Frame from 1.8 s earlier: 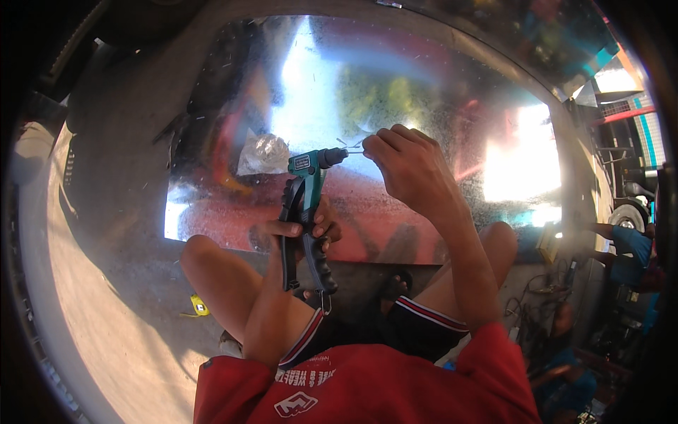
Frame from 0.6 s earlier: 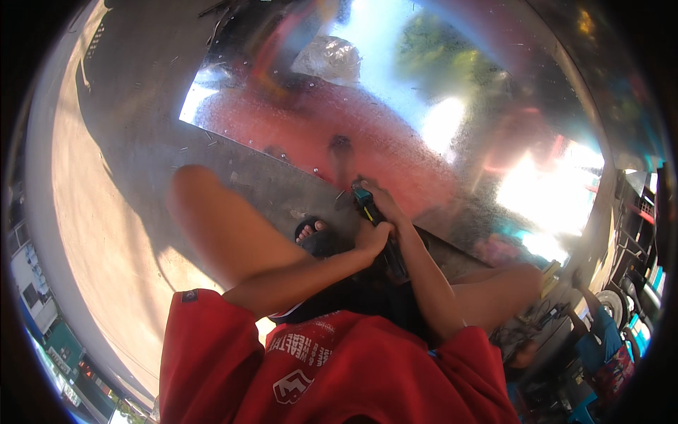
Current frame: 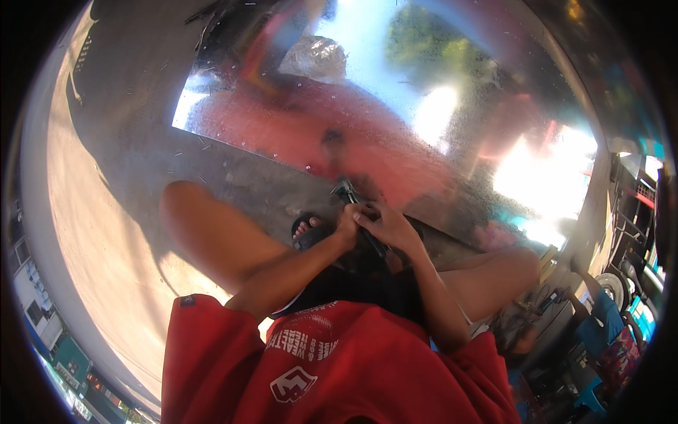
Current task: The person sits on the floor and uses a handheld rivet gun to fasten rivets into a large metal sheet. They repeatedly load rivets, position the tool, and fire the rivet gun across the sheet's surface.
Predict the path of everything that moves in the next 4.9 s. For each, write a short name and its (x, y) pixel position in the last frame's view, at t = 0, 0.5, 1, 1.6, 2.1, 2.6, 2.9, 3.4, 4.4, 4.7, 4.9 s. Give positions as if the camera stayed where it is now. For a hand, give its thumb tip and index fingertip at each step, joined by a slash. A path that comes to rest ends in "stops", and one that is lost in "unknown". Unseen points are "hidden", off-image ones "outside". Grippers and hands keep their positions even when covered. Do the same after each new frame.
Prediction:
teal and black hand rivet gun: (362, 215) (349, 216) (333, 214) (319, 219) (332, 216) (333, 216) (342, 212) stops
left hand: (362, 206)/(369, 210) (350, 200)/(354, 206) (343, 205)/(337, 209) (331, 199)/(329, 209) (344, 201)/(337, 208) (346, 196)/(340, 209) (356, 194)/(349, 201) (351, 191)/(344, 199) (355, 189)/(348, 197) (351, 195)/(342, 205) (349, 195)/(337, 205)
right hand: (360, 217)/(366, 204) (350, 241)/(356, 232) (329, 249)/(341, 231) (325, 243)/(327, 239) (343, 230)/(341, 235) (331, 252)/(344, 239) (344, 242)/(343, 234) (345, 238)/(347, 237) (344, 240)/(347, 238) (341, 249)/(348, 237) (341, 246)/(350, 234)

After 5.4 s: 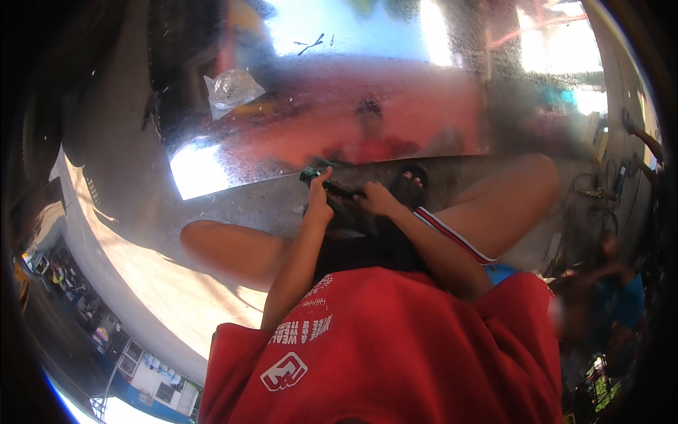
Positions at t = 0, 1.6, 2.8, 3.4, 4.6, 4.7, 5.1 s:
teal and black hand rivet gun: (332, 191) (333, 193) (343, 185) (347, 192) (337, 193) (338, 191) (338, 198)
left hand: (331, 168)/(332, 176) (327, 169)/(335, 180) (342, 165)/(344, 173) (340, 175)/(343, 184) (345, 176)/(346, 183) (344, 177)/(345, 184) (334, 179)/(342, 190)
right hand: (352, 202)/(359, 197) (355, 217)/(360, 198) (353, 213)/(367, 199) (354, 212)/(366, 193) (363, 228)/(369, 215) (362, 230)/(368, 215) (358, 226)/(364, 207)

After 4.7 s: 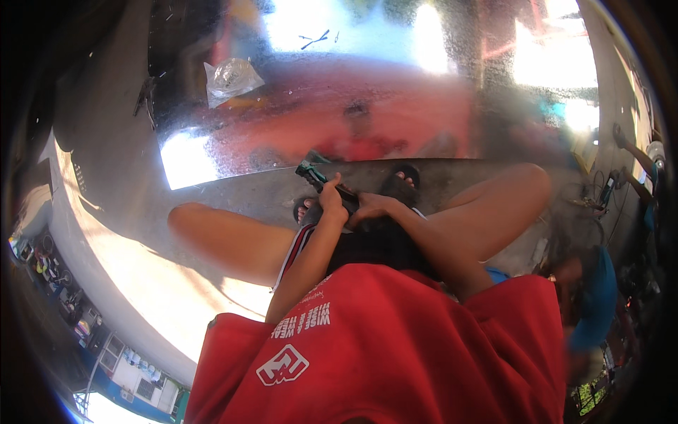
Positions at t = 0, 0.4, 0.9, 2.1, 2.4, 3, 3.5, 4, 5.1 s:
teal and black hand rivet gun: (331, 188) (329, 194) (307, 191) (305, 57) (338, 44) (368, 67) (352, 76) (360, 78) (346, 74)
left hand: (337, 173)/(338, 180) (327, 175)/(333, 187) (316, 174)/(319, 182) (287, 41)/(305, 46) (347, 43)/(369, 44) (375, 73)/(389, 79) (363, 78)/(368, 85) (371, 83)/(376, 82) (356, 85)/(359, 78)
right hand: (353, 226)/(359, 213) (348, 223)/(355, 205) (331, 227)/(340, 204) (392, 54)/(386, 52) (410, 55)/(401, 45) (402, 90)/(391, 76) (378, 90)/(373, 80) (386, 91)/(392, 76) (371, 91)/(380, 80)

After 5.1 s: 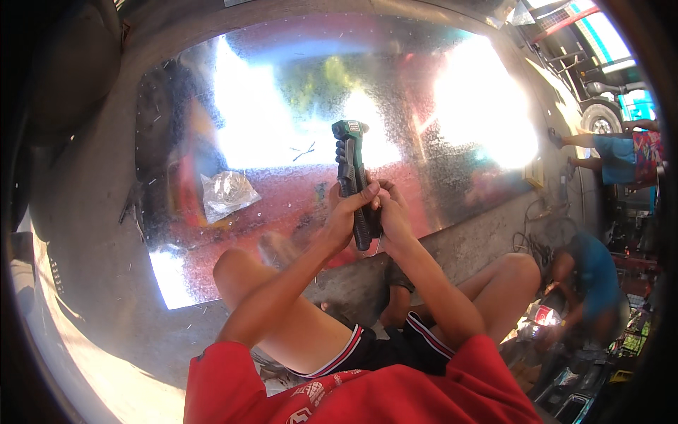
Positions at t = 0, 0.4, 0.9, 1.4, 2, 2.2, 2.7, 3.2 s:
teal and black hand rivet gun: (355, 180) (321, 172) (338, 171) (360, 183) (386, 221) (389, 218) (395, 205) (391, 218)
small silver blind rivet: hidden (403, 147) (394, 111) (402, 120) (403, 150) (403, 155) (449, 159) (443, 173)
left hand: (374, 188)/(371, 181) (320, 166)/(325, 171) (323, 193)/(333, 182) (333, 234)/(388, 193) (382, 288)/(431, 225) (385, 283)/(421, 229) (384, 224)/(402, 196) (387, 222)/(402, 204)
right hand: (374, 191)/(376, 181) (416, 141)/(410, 132) (407, 106)/(395, 103) (421, 107)/(401, 106) (418, 129)/(395, 136) (417, 134)/(397, 144) (466, 155)/(448, 155) (453, 171)/(451, 167)

